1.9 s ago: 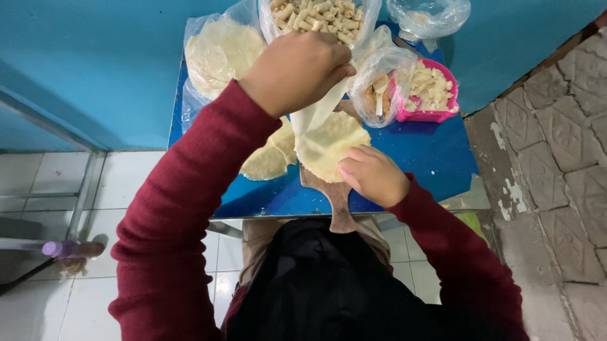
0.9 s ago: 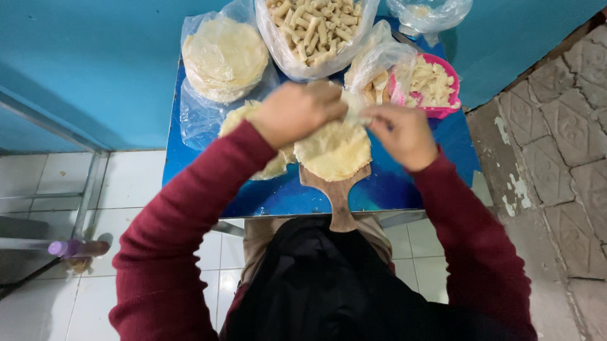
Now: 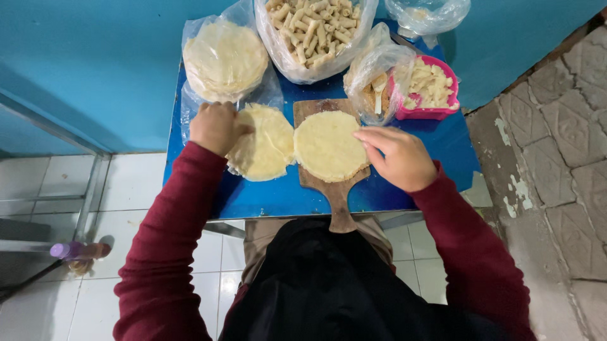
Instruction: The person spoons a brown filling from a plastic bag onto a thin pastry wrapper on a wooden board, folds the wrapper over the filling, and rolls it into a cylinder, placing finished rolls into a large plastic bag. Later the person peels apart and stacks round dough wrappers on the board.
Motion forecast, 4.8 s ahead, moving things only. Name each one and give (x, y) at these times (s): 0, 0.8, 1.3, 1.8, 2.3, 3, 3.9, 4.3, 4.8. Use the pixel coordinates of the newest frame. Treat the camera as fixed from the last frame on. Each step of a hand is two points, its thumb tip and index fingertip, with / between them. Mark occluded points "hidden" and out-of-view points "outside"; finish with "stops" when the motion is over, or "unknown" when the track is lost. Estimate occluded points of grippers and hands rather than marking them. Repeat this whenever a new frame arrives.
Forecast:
small stack of round dough wrappers: (260, 142) (312, 79) (319, 94) (302, 88) (272, 75) (291, 75) (323, 96) stops
thin round dough wrapper: hidden hidden hidden (371, 75) (332, 144) (330, 151) stops
left hand: (250, 130)/(232, 115) (305, 75)/(319, 71) (317, 100)/(325, 95) (265, 79)/(289, 67) (241, 71)/(262, 54) (268, 71)/(285, 61) (317, 105)/(310, 82) (307, 96)/(306, 81) (326, 114)/(312, 77)
right hand: (366, 144)/(356, 133) (322, 95)/(329, 67) (339, 95)/(329, 82) (411, 54)/(385, 46) (330, 161)/(325, 144) (336, 134)/(339, 117) (339, 107)/(336, 101) (341, 115)/(331, 103) (340, 107)/(338, 101)

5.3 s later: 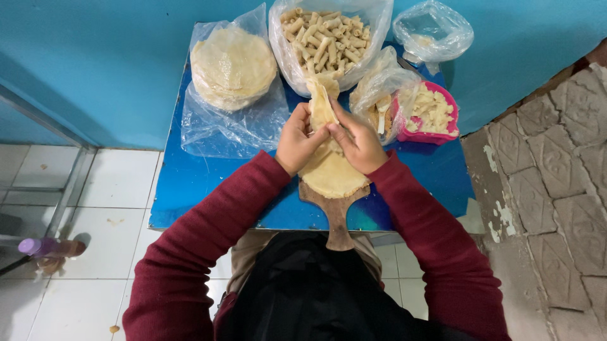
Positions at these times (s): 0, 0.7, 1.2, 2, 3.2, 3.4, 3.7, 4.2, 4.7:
small stack of round dough wrappers: (322, 112) (324, 117) (327, 131) (278, 100) (321, 115) (319, 115) (318, 115) (325, 115) (332, 115)
thin round dough wrapper: hidden hidden (358, 116) (334, 154) (334, 168) stops
left hand: (329, 127)/(324, 111) (328, 128)/(328, 106) (320, 133)/(325, 110) (263, 93)/(276, 80) (326, 119)/(329, 104) (320, 115)/(328, 109) (317, 113)/(323, 117) (334, 128)/(328, 113) (330, 131)/(327, 107)
right hand: (332, 127)/(331, 99) (346, 125)/(327, 105) (374, 96)/(353, 102) (342, 167)/(329, 144) (327, 146)/(327, 94) (325, 144)/(329, 94) (332, 140)/(327, 97) (347, 124)/(331, 98) (363, 114)/(343, 110)

